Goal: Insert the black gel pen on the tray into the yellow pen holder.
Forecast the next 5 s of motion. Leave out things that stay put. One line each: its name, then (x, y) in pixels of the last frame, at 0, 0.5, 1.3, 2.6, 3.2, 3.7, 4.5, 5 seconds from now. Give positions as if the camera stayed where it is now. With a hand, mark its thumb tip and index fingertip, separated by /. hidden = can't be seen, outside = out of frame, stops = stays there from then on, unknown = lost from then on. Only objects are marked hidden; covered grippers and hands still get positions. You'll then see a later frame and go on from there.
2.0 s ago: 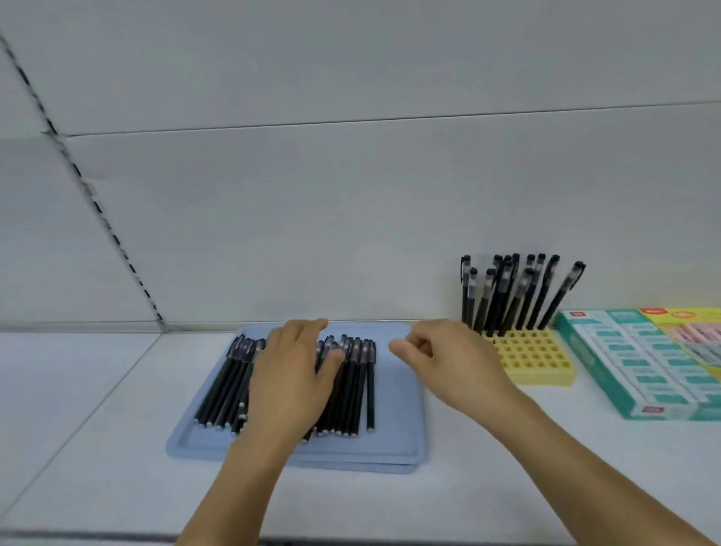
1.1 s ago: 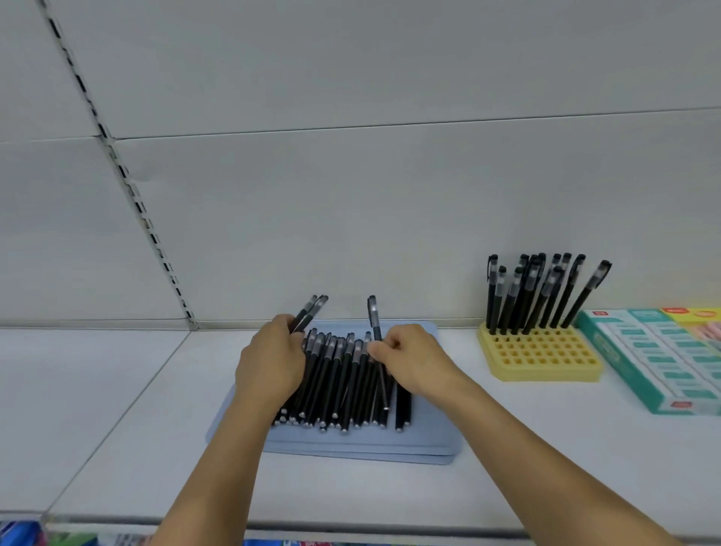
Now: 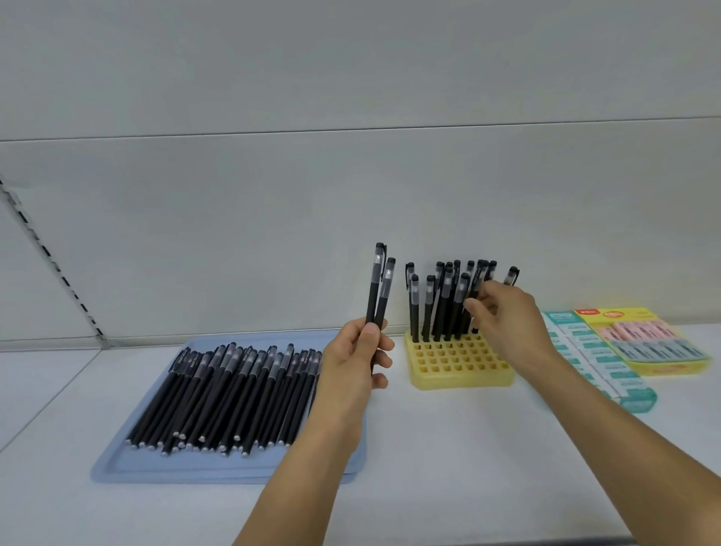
black gel pen: (381, 311) (433, 311) (482, 300) hidden hidden hidden hidden hidden
black gel pen: (373, 299) (422, 299) (409, 311) (491, 306) hidden hidden hidden hidden
black gel pen: hidden hidden hidden hidden hidden hidden (519, 297) (495, 303)
black gel pen: hidden hidden hidden hidden hidden (206, 384) (368, 325) (392, 310)
left hand: (372, 326)/(392, 323) (422, 325)/(437, 328) (414, 333)/(426, 321) (452, 305)/(465, 258) (238, 379)/(209, 371) (218, 381)/(194, 389) (373, 329)/(375, 315) (396, 316)/(393, 300)
right hand: (468, 298)/(475, 309) (432, 290)/(437, 299) (487, 285)/(487, 290) (487, 286)/(492, 292) (283, 372)/(323, 389) (263, 384)/(279, 386) (509, 302)/(517, 316) (489, 313)/(498, 323)

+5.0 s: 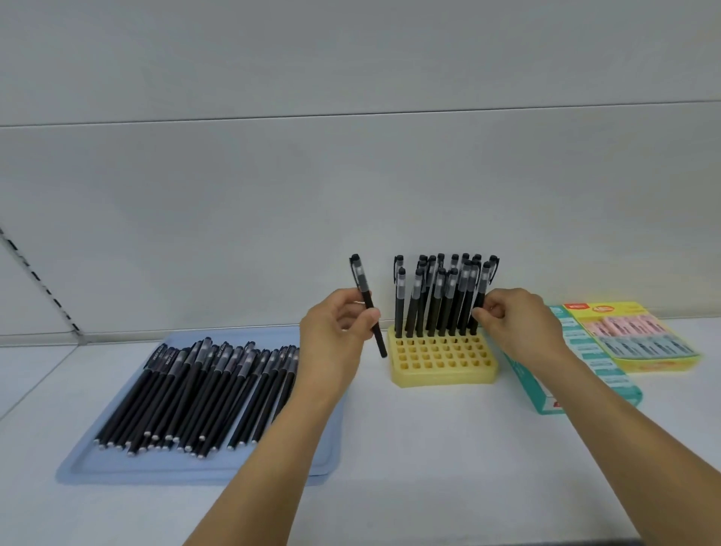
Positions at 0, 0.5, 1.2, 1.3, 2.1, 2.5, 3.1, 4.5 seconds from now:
black gel pen: (370, 306) (399, 303) (397, 309) (397, 309) hidden hidden hidden hidden
black gel pen: hidden hidden hidden hidden (314, 361) (428, 303) (410, 306) hidden
black gel pen: hidden hidden hidden hidden (178, 347) (262, 318) (323, 319) (415, 308)
black gel pen: hidden hidden hidden hidden (168, 343) (251, 316) (311, 321) (348, 325)
left hand: (373, 312)/(371, 296) (399, 306)/(395, 296) (278, 364)/(270, 347) (229, 370)/(199, 349) (171, 355)/(188, 364) (265, 329)/(280, 321) (320, 340)/(339, 337) (353, 341)/(373, 343)
right hand: (474, 308)/(482, 318) (477, 309)/(486, 320) (324, 363)/(349, 387) (277, 373)/(325, 394) (315, 357)/(320, 375) (423, 300)/(431, 315) (409, 302)/(416, 315) (422, 268)/(441, 276)

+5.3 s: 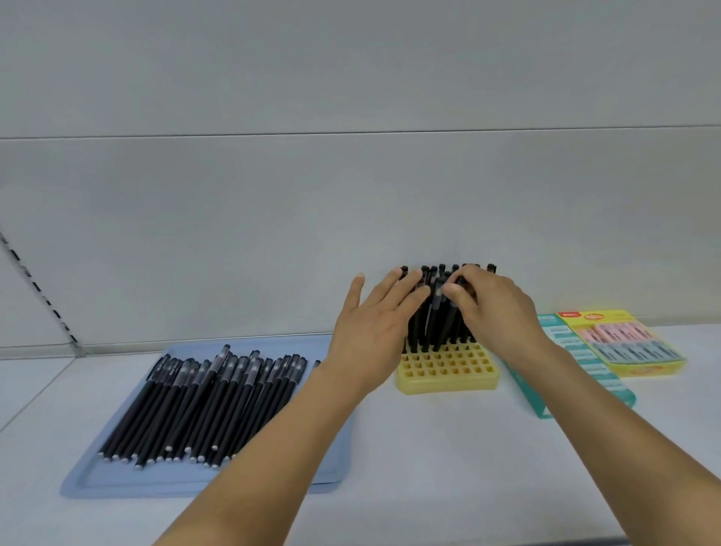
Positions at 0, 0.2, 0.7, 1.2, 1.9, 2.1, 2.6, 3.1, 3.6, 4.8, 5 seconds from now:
black gel pen: hidden hidden hidden hidden (352, 345) (426, 321) (458, 312) hidden hidden hidden hidden
black gel pen: hidden hidden hidden hidden (341, 333) (360, 326) (362, 328) (395, 328) (490, 304) hidden hidden
black gel pen: hidden hidden hidden hidden (331, 343) (350, 336) (350, 339) (384, 338) (376, 335) (498, 293) (491, 309)
left hand: (394, 323)/(421, 280) (399, 325)/(418, 276) (227, 392)/(193, 375) (206, 396)/(185, 399) (343, 359)/(348, 370) (365, 353)/(372, 353) (363, 353)/(369, 348) (393, 353)/(403, 349) (373, 348)/(400, 341) (433, 311)/(432, 257) (427, 317)/(428, 263)
right hand: (446, 279)/(449, 286) (437, 286)/(445, 292) (251, 385)/(303, 400) (254, 401)/(274, 399) (340, 337)/(346, 356) (418, 315)/(413, 325) (454, 310)/(463, 321) (438, 289)/(442, 283) (494, 278)/(489, 277) (520, 263)/(512, 245) (505, 280)/(493, 268)

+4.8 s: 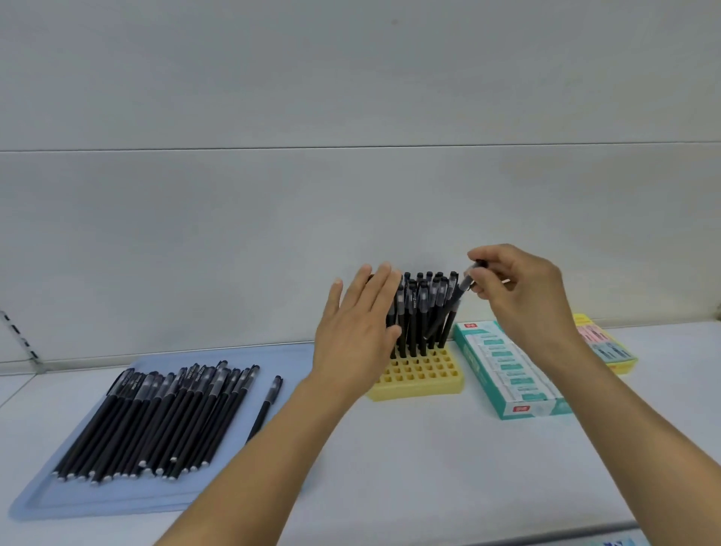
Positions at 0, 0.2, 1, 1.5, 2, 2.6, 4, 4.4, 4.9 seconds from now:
black gel pen: (455, 299) (452, 314) hidden hidden hidden hidden hidden hidden hidden
black gel pen: (258, 423) (258, 423) (258, 423) (267, 423) (382, 346) (456, 321) hidden hidden hidden
black gel pen: hidden hidden hidden hidden (211, 344) (344, 341) (373, 328) stops
black gel pen: hidden hidden hidden hidden (195, 343) (328, 338) (332, 349) (404, 317) (393, 330)
left hand: (396, 318)/(393, 265) (391, 324)/(391, 271) (233, 385)/(208, 358) (188, 410)/(163, 415) (206, 345)/(204, 365) (342, 341)/(352, 333) (345, 352)/(349, 341) (384, 384)/(364, 348) (384, 378)/(372, 356)
right hand: (474, 270)/(467, 253) (464, 286)/(453, 276) (278, 396)/(309, 411) (268, 395)/(279, 401) (382, 341)/(386, 348) (456, 321)/(459, 327) (367, 309)/(380, 315) (402, 306)/(400, 306) (388, 319)/(394, 325)

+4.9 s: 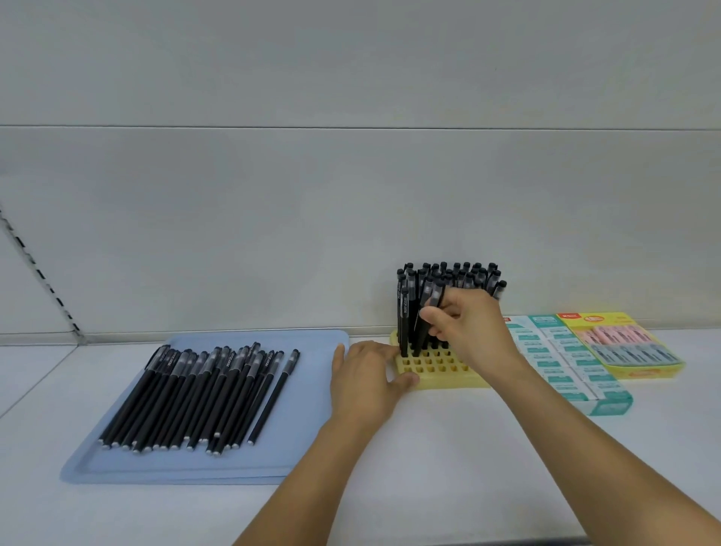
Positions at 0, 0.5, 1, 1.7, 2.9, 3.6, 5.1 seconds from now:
black gel pen: (274, 396) (282, 397) (290, 397) (440, 316) hidden hidden hidden
black gel pen: hidden hidden hidden (288, 327) (472, 307) (445, 320) hidden
left hand: (416, 368)/(403, 345) (315, 375)/(297, 340) (229, 389)/(194, 391) (286, 326)/(291, 325) (418, 397)/(414, 354) (415, 397)/(412, 352) (312, 352)/(315, 349)
right hand: (423, 308)/(428, 315) (349, 336)/(361, 346) (290, 387)/(302, 381) (435, 319)/(442, 323) (458, 325)/(460, 328) (437, 340)/(442, 340) (389, 374)/(384, 369)

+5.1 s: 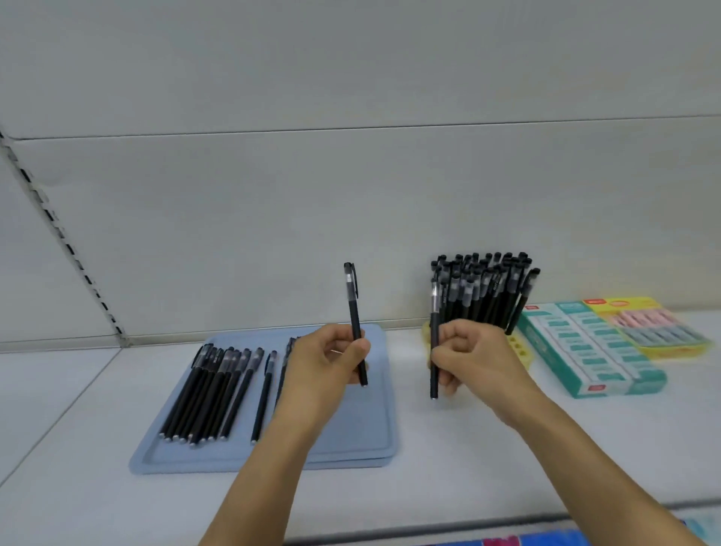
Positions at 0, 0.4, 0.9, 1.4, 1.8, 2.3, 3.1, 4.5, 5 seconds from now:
black gel pen: (435, 339) (508, 303) (500, 305) hidden hidden hidden hidden hidden hidden
black gel pen: (356, 324) (421, 315) (450, 316) (529, 298) (507, 308) hidden hidden hidden hidden
black gel pen: hidden hidden hidden hidden hidden hidden (331, 315) (483, 313) (537, 300)
black gel pen: hidden hidden hidden hidden hidden hidden (322, 318) (469, 317) (422, 315)
left hand: (363, 342)/(366, 339) (430, 337)/(435, 326) (457, 337)/(462, 321) (463, 314)/(459, 269) (450, 336)/(447, 299) (304, 380)/(267, 362) (324, 341)/(336, 341) (475, 343)/(485, 328) (432, 334)/(440, 322)
right hand: (437, 361)/(432, 357) (500, 316)/(507, 319) (495, 304)/(497, 312) (526, 291)/(522, 295) (500, 303)/(508, 313) (315, 369)/(347, 383) (398, 361)/(405, 367) (477, 313)/(486, 324) (532, 302)/(539, 315)

